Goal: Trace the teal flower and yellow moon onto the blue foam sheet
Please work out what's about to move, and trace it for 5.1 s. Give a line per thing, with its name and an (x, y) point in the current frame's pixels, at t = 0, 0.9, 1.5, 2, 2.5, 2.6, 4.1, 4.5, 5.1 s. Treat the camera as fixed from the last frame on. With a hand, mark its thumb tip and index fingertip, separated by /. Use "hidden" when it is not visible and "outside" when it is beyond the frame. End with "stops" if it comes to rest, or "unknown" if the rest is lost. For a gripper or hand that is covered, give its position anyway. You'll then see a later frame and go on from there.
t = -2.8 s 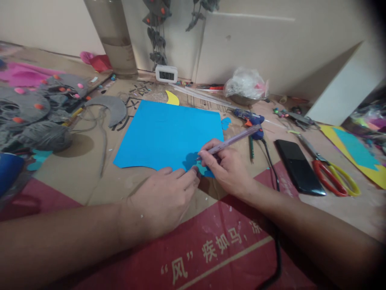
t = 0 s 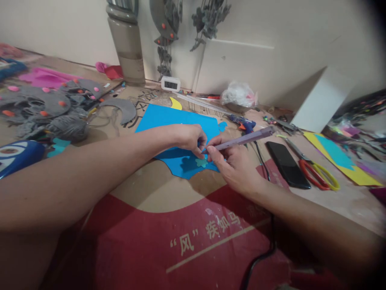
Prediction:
purple pen: (239, 141) (227, 145) (226, 145) (225, 146) (226, 145) (226, 145) (226, 143) (227, 144) (240, 155)
right hand: (208, 148)/(208, 156) (200, 153)/(203, 166) (199, 153)/(203, 166) (199, 155)/(203, 167) (199, 155)/(204, 166) (200, 155)/(205, 166) (202, 158)/(207, 165) (202, 156)/(208, 166) (212, 159)/(210, 163)

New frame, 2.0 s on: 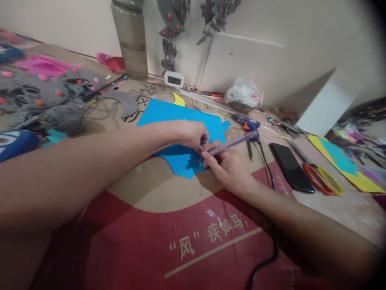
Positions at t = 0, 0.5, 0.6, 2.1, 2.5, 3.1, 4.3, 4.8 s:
purple pen: (230, 144) (231, 143) (231, 144) (232, 142) (232, 143) (246, 155) (240, 157) (238, 157)
left hand: (199, 153)/(203, 150) (198, 151)/(201, 150) (198, 151)/(202, 150) (199, 153)/(201, 150) (203, 154)/(202, 150) (205, 157)/(202, 150) (202, 160)/(201, 152) (201, 160)/(201, 152)
right hand: (202, 153)/(205, 166) (203, 153)/(207, 165) (203, 153)/(208, 165) (205, 156)/(210, 164) (206, 154)/(211, 165) (216, 157)/(214, 162) (210, 163)/(209, 168) (210, 163)/(208, 168)

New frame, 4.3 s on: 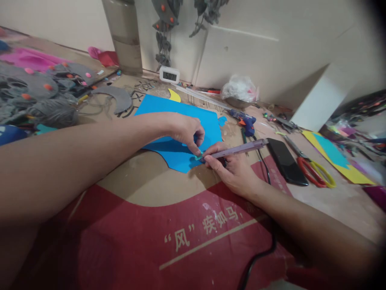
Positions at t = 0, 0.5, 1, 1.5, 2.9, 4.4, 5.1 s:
purple pen: (235, 150) (232, 150) (233, 149) (234, 146) (234, 158) (255, 143) (240, 127)
teal flower cutout: (200, 157) (200, 157) (200, 157) (200, 157) (194, 141) (200, 159) (198, 159)
left hand: (198, 155)/(197, 147) (197, 155)/(197, 147) (197, 155)/(196, 146) (198, 155)/(197, 147) (191, 154)/(194, 149) (195, 166)/(197, 166) (191, 164)/(195, 166)
right hand: (205, 157)/(204, 163) (205, 157)/(203, 162) (205, 155)/(205, 162) (207, 155)/(210, 166) (216, 152)/(207, 150) (229, 136)/(222, 135) (217, 123)/(216, 128)

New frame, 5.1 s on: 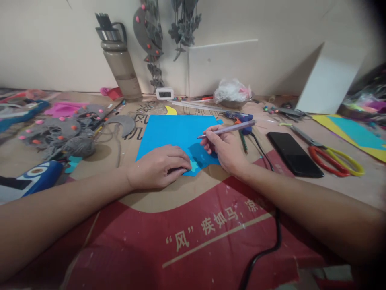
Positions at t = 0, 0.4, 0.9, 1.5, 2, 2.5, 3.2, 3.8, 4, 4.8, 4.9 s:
purple pen: (227, 130) (227, 129) (227, 129) (228, 129) (225, 129) (221, 129) (218, 132) (216, 135) stops
left hand: (187, 171)/(192, 172) (174, 155)/(187, 160) (180, 168)/(194, 174) (181, 170)/(195, 174) (181, 170)/(195, 174) (183, 170)/(198, 176) stops
right hand: (205, 130)/(206, 134) (206, 129)/(207, 135) (206, 130)/(207, 136) (205, 133)/(208, 141) (205, 137)/(207, 146) (203, 137)/(206, 148) (200, 145)/(206, 154) (199, 150)/(205, 160) (198, 151)/(205, 161) stops

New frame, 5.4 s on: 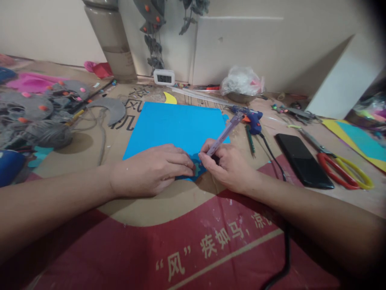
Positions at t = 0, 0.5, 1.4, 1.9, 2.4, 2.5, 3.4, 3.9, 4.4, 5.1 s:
purple pen: (223, 136) (222, 136) (221, 137) (221, 138) (221, 139) (221, 139) (220, 143) (219, 146) stops
left hand: (184, 172)/(197, 179) (184, 172)/(197, 179) (184, 177)/(193, 181) (183, 176)/(193, 181) (181, 175)/(195, 180) (181, 174)/(194, 180) (181, 174)/(197, 181) (179, 174)/(195, 180) stops
right hand: (199, 155)/(205, 165) (200, 155)/(205, 165) (200, 157)/(206, 166) (199, 158)/(205, 168) (198, 160)/(202, 170) (198, 161)/(203, 171) (197, 164)/(203, 173) stops

